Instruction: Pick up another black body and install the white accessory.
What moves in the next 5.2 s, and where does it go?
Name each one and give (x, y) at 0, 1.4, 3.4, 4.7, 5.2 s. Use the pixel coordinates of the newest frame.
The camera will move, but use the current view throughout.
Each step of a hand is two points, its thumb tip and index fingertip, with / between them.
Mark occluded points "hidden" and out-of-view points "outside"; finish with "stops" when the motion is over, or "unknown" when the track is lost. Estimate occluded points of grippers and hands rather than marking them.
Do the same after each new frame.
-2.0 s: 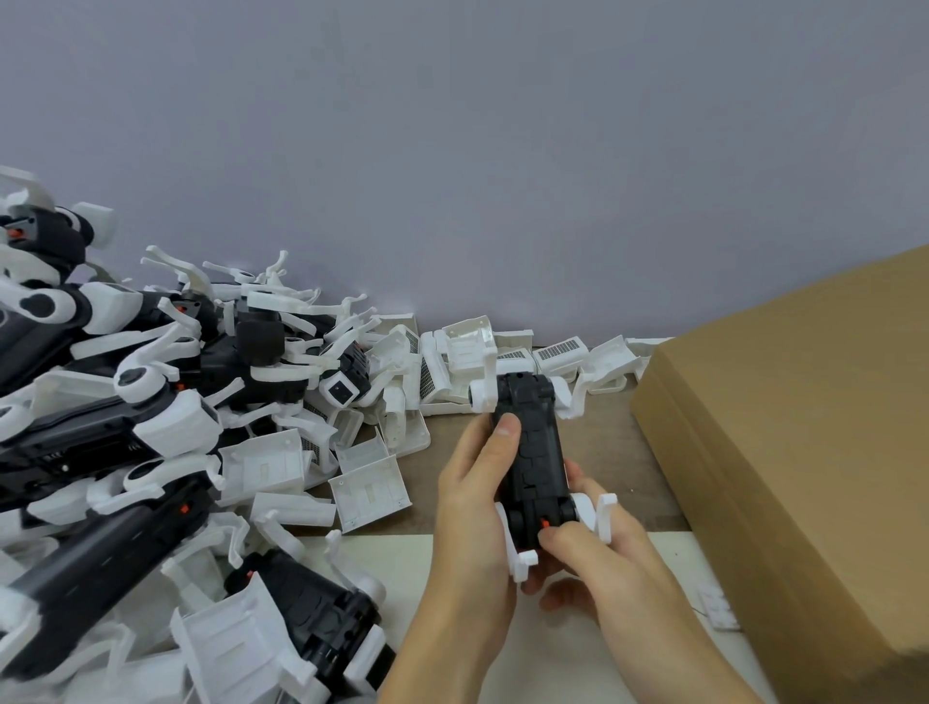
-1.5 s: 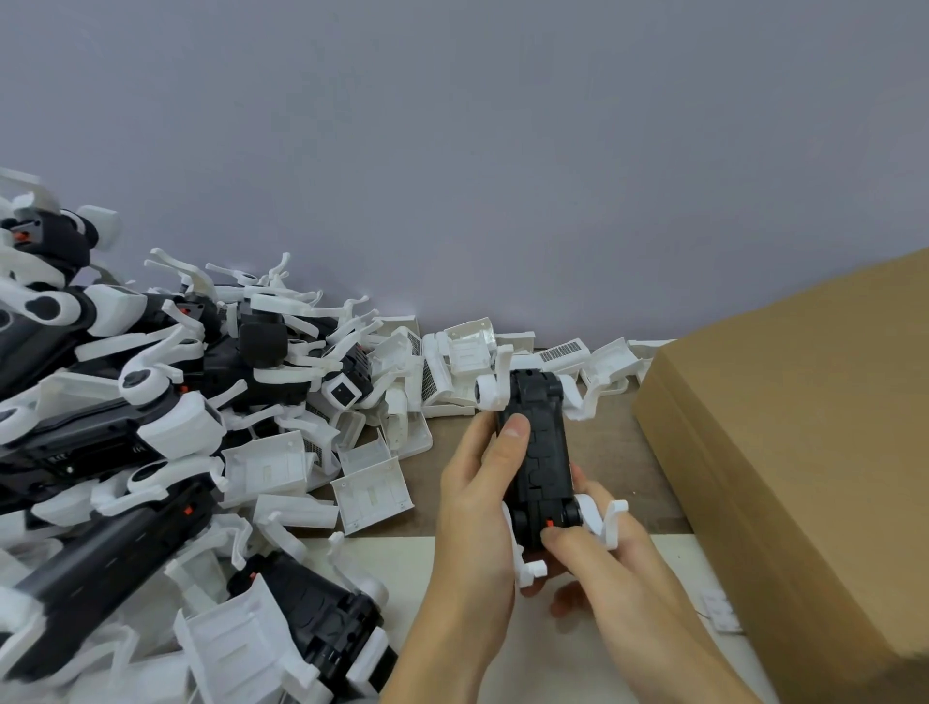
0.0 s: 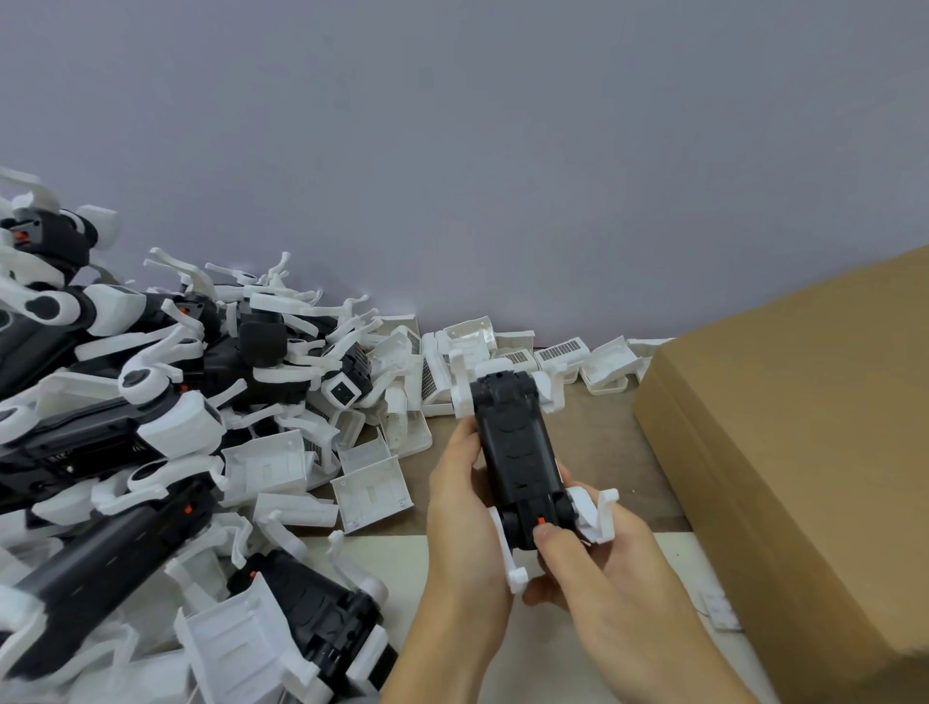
black robot dog body with white legs: (520, 459) (515, 447) (535, 445) (579, 463) (548, 441)
white cover with grid panel: hidden hidden (608, 399) (605, 437) (561, 438)
left hand: (484, 415)/(539, 441) (551, 428)/(504, 436) (511, 440)/(535, 430) (549, 427)/(594, 446) (520, 424)/(573, 429)
right hand: (526, 522)/(501, 494) (537, 498)/(534, 447) (593, 427)/(613, 384) (572, 407)/(592, 416) (525, 435)/(538, 414)

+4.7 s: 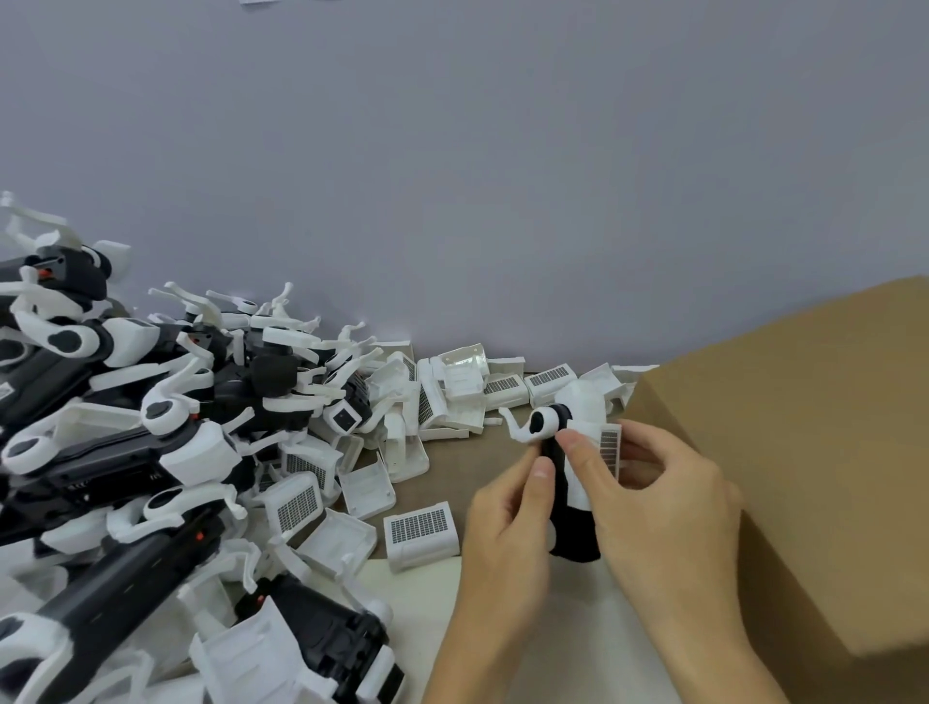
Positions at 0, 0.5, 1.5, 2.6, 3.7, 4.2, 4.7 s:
black robot dog body with white legs: (572, 486) (543, 466) (549, 493) (539, 471) (555, 459) (532, 473) (522, 477)
white cover with grid panel: (595, 462) (555, 463) (549, 493) (535, 459) (569, 434) (556, 456) hidden
left hand: (545, 453)/(585, 470) (516, 450)/(566, 454) (524, 446)/(554, 491) (536, 472)/(548, 460) (506, 452)/(481, 400) (481, 443)/(461, 398) (504, 443)/(489, 414)
right hand: (566, 434)/(583, 443) (522, 460)/(533, 440) (551, 445)/(526, 466) (550, 468)/(535, 442) (601, 451)/(578, 466) (561, 475)/(538, 469) (518, 502)/(505, 456)

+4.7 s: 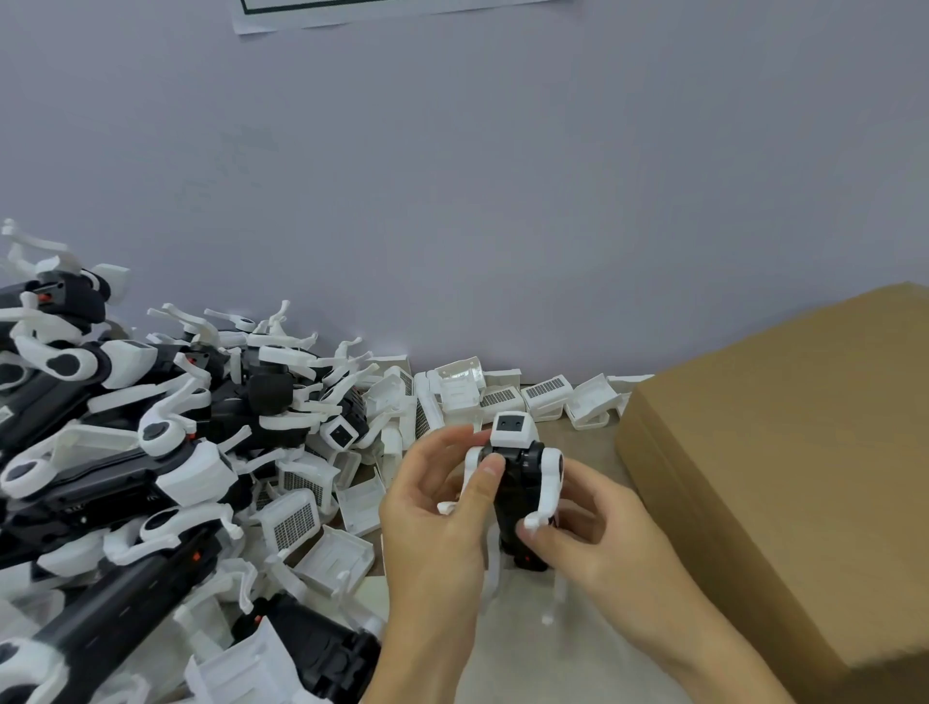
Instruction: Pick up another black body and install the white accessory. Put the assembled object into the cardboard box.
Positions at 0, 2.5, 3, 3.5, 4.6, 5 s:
black robot dog body with white legs: (269, 389) (269, 389) (269, 389) (370, 313) (513, 473) (521, 471)
left hand: (498, 457)/(483, 428) (442, 492)/(436, 472) unknown
right hand: (514, 516)/(499, 470) (834, 360)/(742, 373) (218, 407)/(259, 306) (382, 323)/(379, 329) (484, 530)/(498, 474) (481, 537)/(510, 487)

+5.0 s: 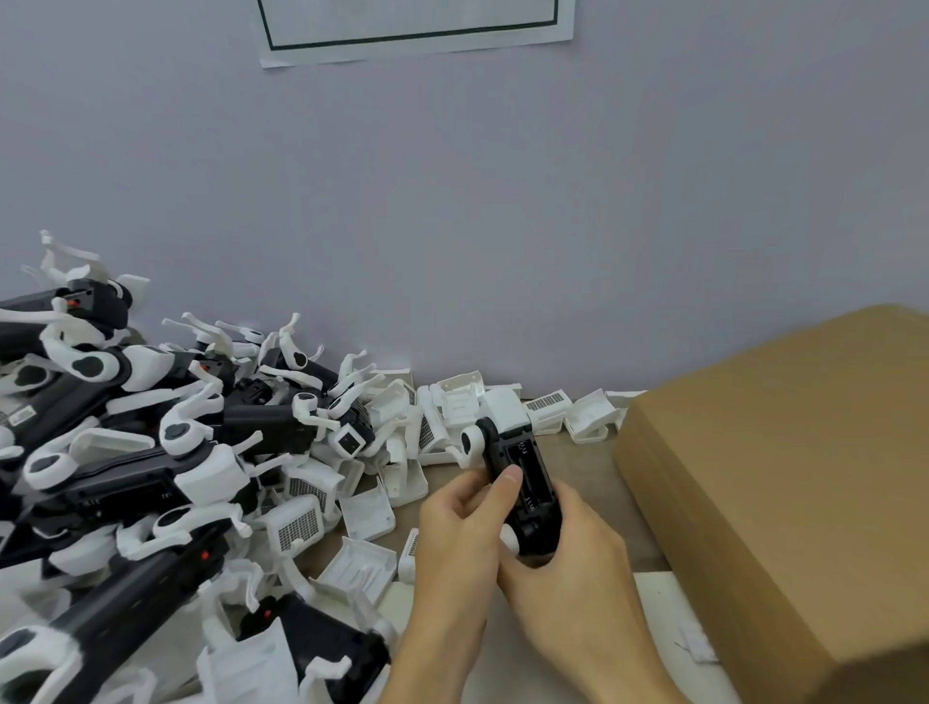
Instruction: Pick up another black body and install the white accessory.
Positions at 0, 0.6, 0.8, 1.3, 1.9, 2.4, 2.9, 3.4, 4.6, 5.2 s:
black robot dog body with white legs: (521, 479) (522, 479) (514, 472) (577, 502) (486, 468) (459, 481) (505, 479) stops
left hand: (517, 471)/(534, 468) (519, 477)/(532, 464) (513, 480)/(528, 457) (553, 541)/(600, 501) (463, 465)/(482, 456) (463, 450)/(486, 463) (481, 459)/(513, 464) stops
right hand: (483, 539)/(510, 493) (490, 543)/(500, 487) (518, 531)/(534, 449) (541, 476)/(584, 448) (574, 464)/(563, 433) (548, 470)/(508, 486) (496, 510)/(475, 497) (504, 547)/(477, 503) (506, 553)/(471, 501) (502, 532)/(470, 494)

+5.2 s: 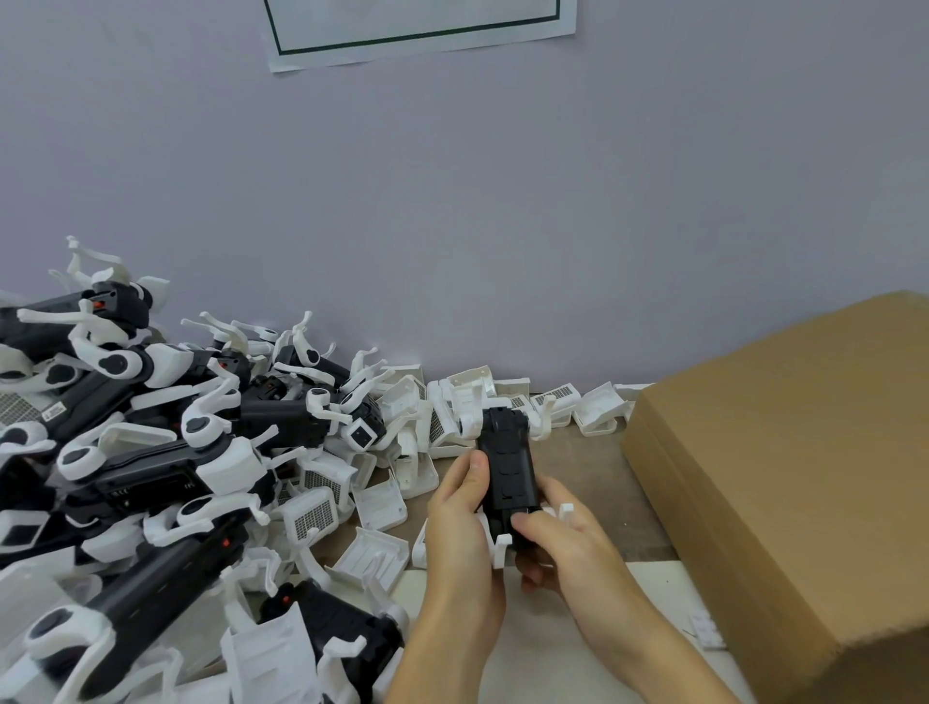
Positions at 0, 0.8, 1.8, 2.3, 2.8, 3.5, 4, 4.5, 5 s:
black robot dog body with white legs: (509, 473) (508, 473) (529, 445) (538, 457) (558, 458) (475, 457) (374, 466) (422, 459) (493, 461)
white cover with grid panel: (421, 546) (421, 546) (421, 546) (421, 546) (421, 546) (421, 546) (491, 506) (534, 482) (548, 449)
left hand: (485, 456)/(518, 462) (483, 457)/(516, 461) (503, 458)/(505, 434) (492, 432)/(524, 458) (492, 438)/(510, 447) (494, 433)/(505, 443) (367, 441)/(378, 435) (391, 447)/(412, 430) (491, 452)/(498, 450)
right hand: (510, 520)/(479, 484) (513, 535)/(479, 492) (511, 481)/(511, 458) (565, 470)/(540, 455) (589, 473)/(566, 480) (506, 507)/(491, 431) (451, 602)/(430, 513) (542, 490)/(532, 488) (559, 466)/(560, 435)

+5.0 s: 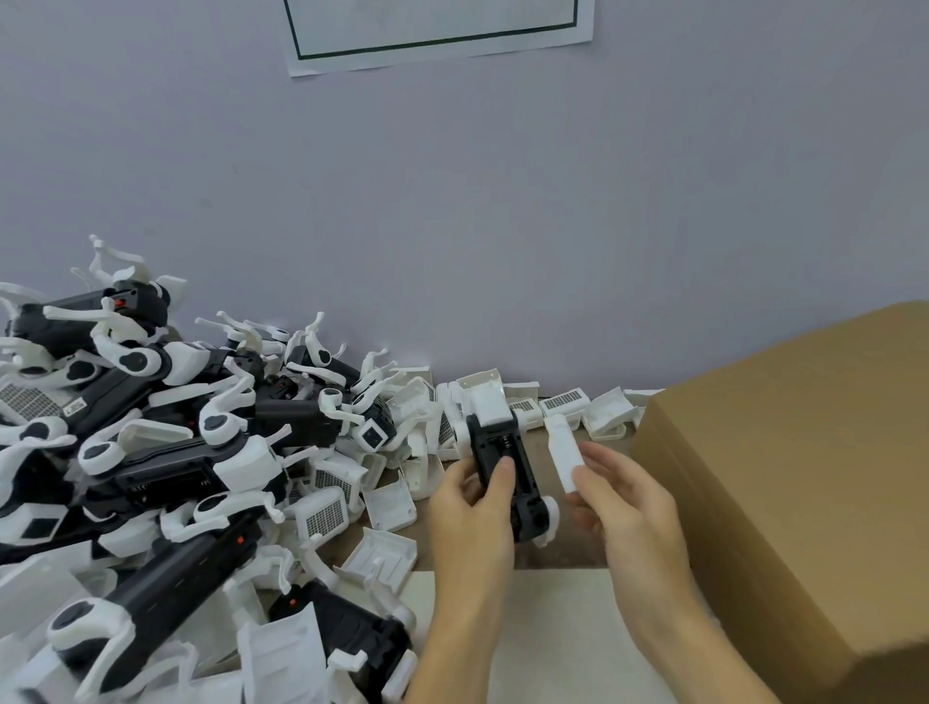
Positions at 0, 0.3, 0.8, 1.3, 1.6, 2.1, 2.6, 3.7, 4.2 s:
black robot dog body with white legs: (504, 464) (507, 468) (520, 472) (514, 467) (520, 471) (537, 465) (547, 476) (543, 473) (547, 486)
white cover with grid panel: (563, 453) (541, 471) (547, 471) (558, 467) (557, 456) (545, 462) (542, 475) (543, 473) (547, 487)
left hand: (502, 456)/(509, 453) (495, 442)/(517, 448) (525, 456)/(532, 453) (504, 457)/(521, 440) (511, 463)/(535, 450) (524, 455)/(546, 442) (520, 446)/(553, 455) (543, 447)/(557, 455) (536, 449)/(564, 479)
right hand: (570, 470)/(571, 440) (566, 496)/(540, 444) (574, 475)/(540, 446) (547, 481)/(561, 432) (547, 476)/(561, 431) (528, 476)/(546, 430) (571, 456)/(555, 441) (565, 451)/(534, 454) (561, 451)/(525, 473)

